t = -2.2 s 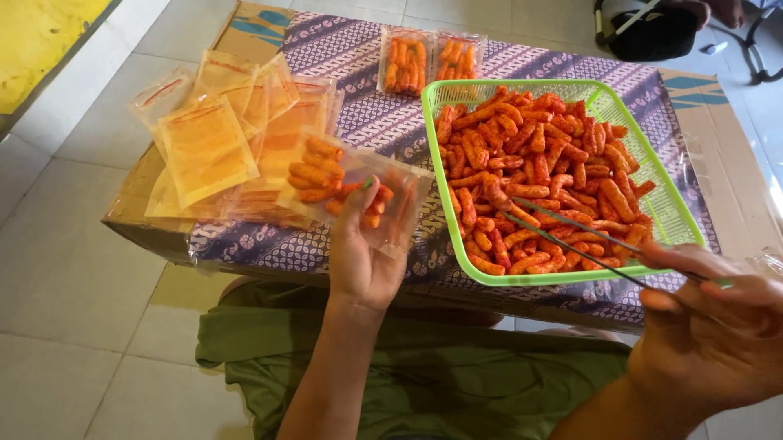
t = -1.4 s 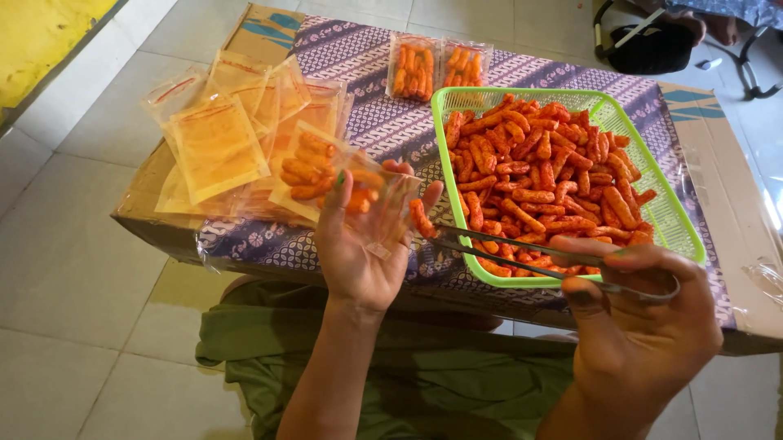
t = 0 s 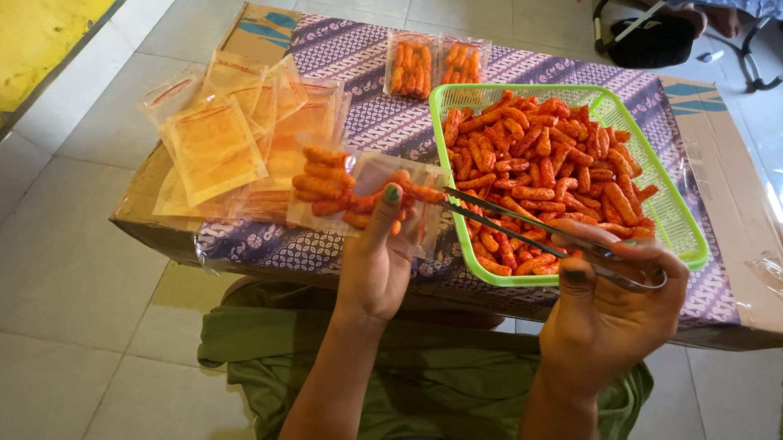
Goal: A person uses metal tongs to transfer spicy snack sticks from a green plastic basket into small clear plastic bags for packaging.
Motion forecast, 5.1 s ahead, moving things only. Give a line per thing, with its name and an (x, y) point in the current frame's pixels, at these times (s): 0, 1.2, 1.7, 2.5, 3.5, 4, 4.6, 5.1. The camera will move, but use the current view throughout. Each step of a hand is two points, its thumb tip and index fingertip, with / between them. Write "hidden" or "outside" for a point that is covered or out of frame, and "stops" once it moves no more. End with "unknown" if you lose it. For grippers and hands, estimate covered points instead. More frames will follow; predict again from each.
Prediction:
metal tongs: (551, 241) (539, 248) (524, 248) (506, 258) (625, 248) (651, 260) (651, 262) (599, 270)
clear bag with snack sticks: (365, 199) (368, 206) (387, 213) (381, 204) (357, 192) (357, 194) (368, 197) (359, 200)
orange snack stick: (422, 192) (414, 195) (401, 201) (395, 201) hidden hidden hidden hidden
long orange snack stick: hidden hidden hidden hidden hidden hidden (520, 210) (455, 216)
left hand: (394, 197)/(405, 177) (407, 211)/(410, 202) (428, 224)/(436, 209) (398, 203)/(402, 201) (369, 184)/(376, 199) (369, 187)/(375, 203) (380, 190)/(385, 196) (383, 192)/(380, 193)
right hand: (574, 251)/(622, 253) (555, 263)/(602, 274) (537, 266)/(573, 268) (517, 288)/(557, 285) (628, 268)/(697, 258) (654, 274)/(707, 260) (698, 283)/(745, 282) (619, 278)/(682, 290)

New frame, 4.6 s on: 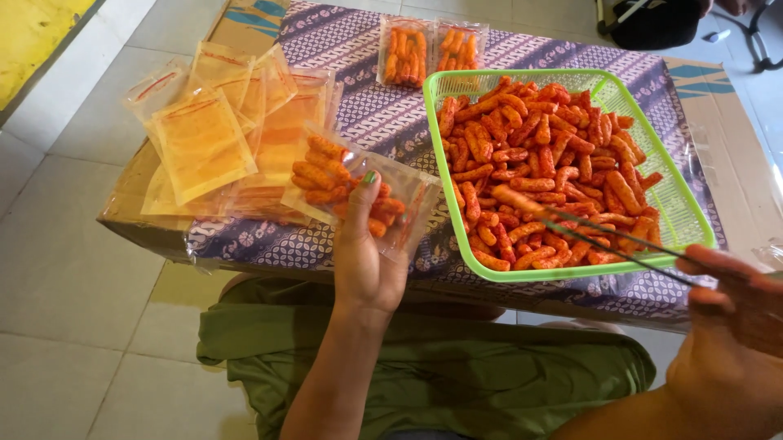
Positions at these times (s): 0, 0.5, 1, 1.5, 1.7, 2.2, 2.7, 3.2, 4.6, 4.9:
metal tongs: (655, 254) (600, 264) (562, 261) (532, 269) (533, 267) (519, 271) (530, 270) (505, 280) (510, 295) (501, 298)
clear bag with snack sticks: (360, 193) (350, 197) (361, 199) (358, 202) (363, 202) (341, 199) (356, 195) (348, 198) (363, 219) (363, 222)
long orange snack stick: (519, 202) (450, 210) (427, 197) (419, 196) (419, 194) (398, 194) (420, 193) (396, 207) (406, 220) (400, 208)
left hand: (372, 185)/(377, 192) (375, 187)/(372, 189) (386, 194)/(385, 187) (380, 194)/(380, 193) (396, 200)/(392, 193) (371, 193)/(359, 174) (374, 199)/(382, 184) (356, 193)/(360, 200) (367, 217)/(374, 221) (363, 214)/(378, 216)
right hand: (704, 275)/(754, 274) (621, 273)/(687, 285) (585, 270)/(640, 291) (551, 289)/(594, 312) (549, 291)/(594, 307) (531, 297)/(577, 298) (540, 288)/(592, 305) (520, 304)/(562, 308) (523, 312)/(570, 324) (508, 331)/(554, 349)

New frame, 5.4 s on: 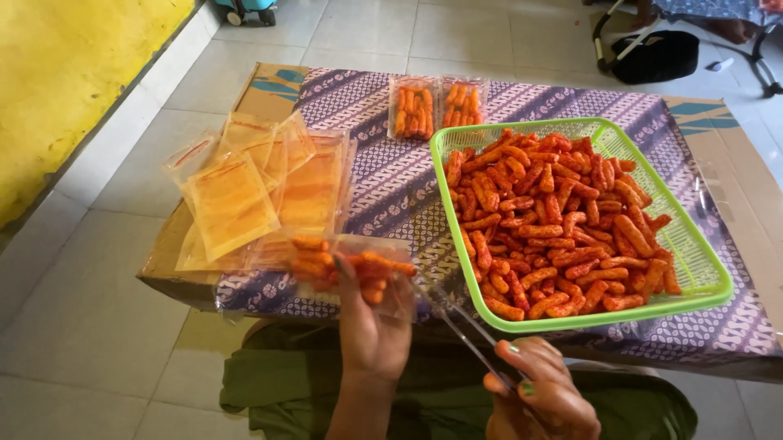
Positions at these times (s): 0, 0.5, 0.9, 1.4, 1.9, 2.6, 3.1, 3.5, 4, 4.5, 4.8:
metal tongs: (483, 346) (473, 357) (497, 357) (512, 364) (507, 354) (524, 356) (521, 348) (521, 347) (506, 359) (518, 341) (520, 344)
clear bag with snack sticks: (351, 273) (341, 274) (343, 274) (346, 278) (370, 283) (368, 283) (379, 286) (381, 287) (372, 281) (389, 285) (387, 284)
long orange snack stick: (389, 264) (381, 271) (399, 272) (413, 290) (413, 279) (413, 284) (424, 274) (419, 277) (407, 278) (417, 266) (411, 264)
left hand: (339, 262)/(369, 261) (341, 263)/(347, 256) (364, 273)/(362, 267) (360, 272)/(356, 264) (387, 280)/(384, 271) (385, 279)/(381, 269) (390, 281)/(392, 276) (388, 280)/(387, 270) (372, 271)/(376, 259) (404, 278)/(421, 280) (399, 276)/(409, 278)
right hand: (490, 382)/(531, 390) (477, 391)/(511, 408) (503, 389)/(545, 400) (510, 393)/(557, 400) (511, 379)/(554, 389) (533, 374)/(574, 381) (534, 374)/(577, 388) (537, 373)/(578, 379) (512, 390)/(548, 397) (525, 362)/(559, 368) (522, 365)/(557, 366)

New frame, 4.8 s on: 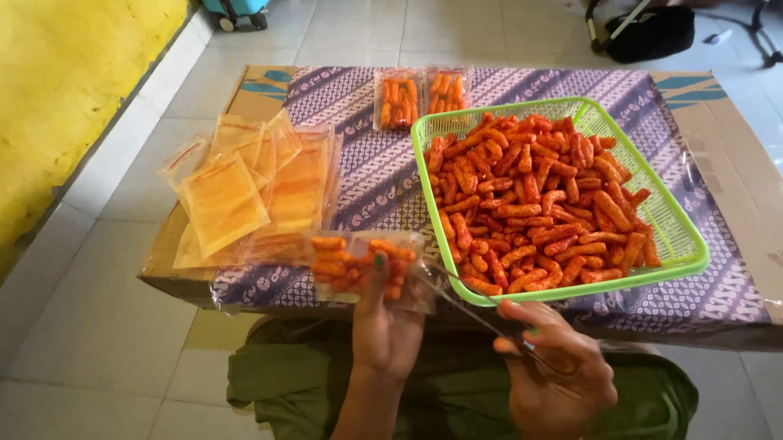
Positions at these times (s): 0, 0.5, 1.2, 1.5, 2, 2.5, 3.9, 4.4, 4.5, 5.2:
metal tongs: (495, 318) (514, 321) (527, 324) (528, 324) (519, 317) (544, 298) (539, 198) stops
clear bag with snack sticks: (369, 269) (367, 273) (375, 274) (382, 277) (379, 272) (374, 243) (376, 217) (383, 215) (382, 206) (395, 207)
long orange snack stick: (391, 249) (393, 254) (405, 255) (407, 256) (401, 249) (404, 226) (414, 206) (415, 204) (418, 199) (395, 186)
left hand: (381, 261)/(391, 263) (379, 263)/(388, 270) (393, 267)/(404, 266) (405, 274)/(411, 276) (406, 268)/(406, 287) (355, 244)/(381, 226) (383, 208)/(380, 201) (384, 206)/(375, 193) (387, 205)/(388, 193) (397, 203)/(411, 189)
right hand: (497, 338)/(531, 336) (523, 336)/(557, 339) (533, 340)/(566, 343) (532, 335)/(564, 339) (531, 336)/(559, 339) (550, 324)/(589, 308) (552, 220)/(557, 207) (442, 244)/(440, 203) (440, 250)/(441, 201) (442, 234)/(438, 192)

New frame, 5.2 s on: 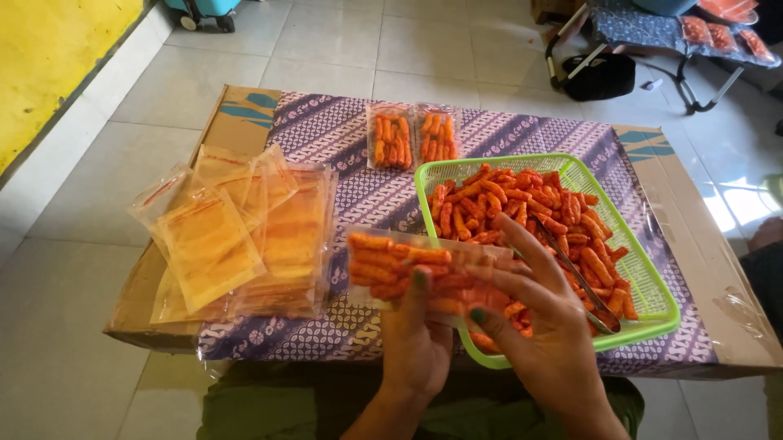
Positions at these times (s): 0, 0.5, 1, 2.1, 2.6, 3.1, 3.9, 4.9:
clear bag with snack sticks: (422, 276) (385, 255) (418, 270) (567, 336) (568, 336) (565, 342) (541, 349) (373, 107)
long orange snack stick: (422, 254) (367, 231) (396, 240) hidden hidden hidden hidden hidden
left hand: (425, 273)/(434, 254) (350, 279)/(332, 250) (371, 291)/(361, 275) (555, 277)/(556, 275) (566, 274)/(563, 266) (564, 266)/(564, 284) (530, 257)/(531, 270) (351, 101)/(337, 83)
right hand: (472, 308)/(469, 267) (527, 285)/(537, 283) (531, 294)/(538, 243) (579, 271)/(561, 266) (572, 263)/(557, 257) (585, 265)/(564, 269) (578, 270)/(566, 291) (652, 307)/(667, 284)

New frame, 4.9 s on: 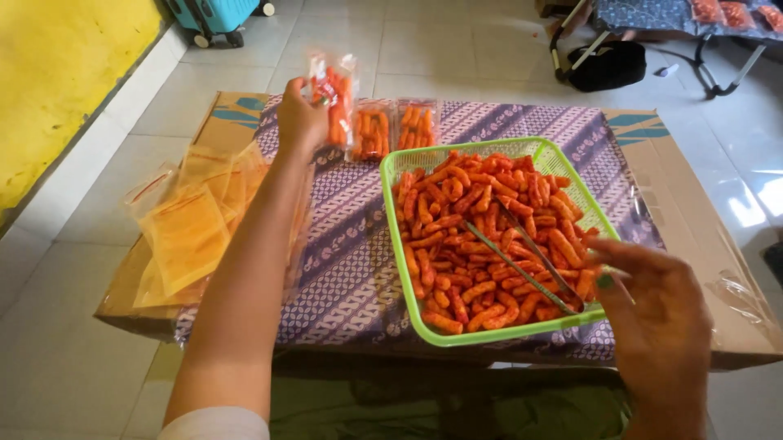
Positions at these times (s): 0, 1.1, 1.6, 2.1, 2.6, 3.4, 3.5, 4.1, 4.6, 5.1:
metal tongs: (529, 263) (529, 263) (529, 263) (529, 263) (529, 263) (537, 218) (536, 219) (500, 241) (483, 234) (469, 251)
clear bag with snack sticks: (333, 100) (392, 118) (391, 125) stops
empty clear zip bag: (186, 237) (186, 237) (186, 237) (170, 244) (193, 221) (328, 298) (323, 297) (365, 275) (359, 272) (363, 267)
orange snack stick: hidden hidden hidden hidden hidden hidden hidden (427, 248) (423, 245) (409, 275)
left hand: (323, 98)/(311, 82) (383, 113)/(364, 105) (219, 154)/(177, 121) (221, 191)/(161, 160) (216, 183)/(143, 114) (301, 230)/(355, 236) (287, 227)/(352, 234) (407, 314)/(376, 223) (401, 304)/(379, 234) (426, 300)/(405, 228)
right hand: (597, 280)/(610, 256) (699, 367)/(684, 346) (698, 347)/(670, 330) (698, 358)/(684, 332) (658, 316)/(661, 301) (536, 247)/(533, 218) (525, 243)/(531, 221) (519, 266)/(502, 215) (507, 233)/(481, 218) (494, 257)/(464, 237)

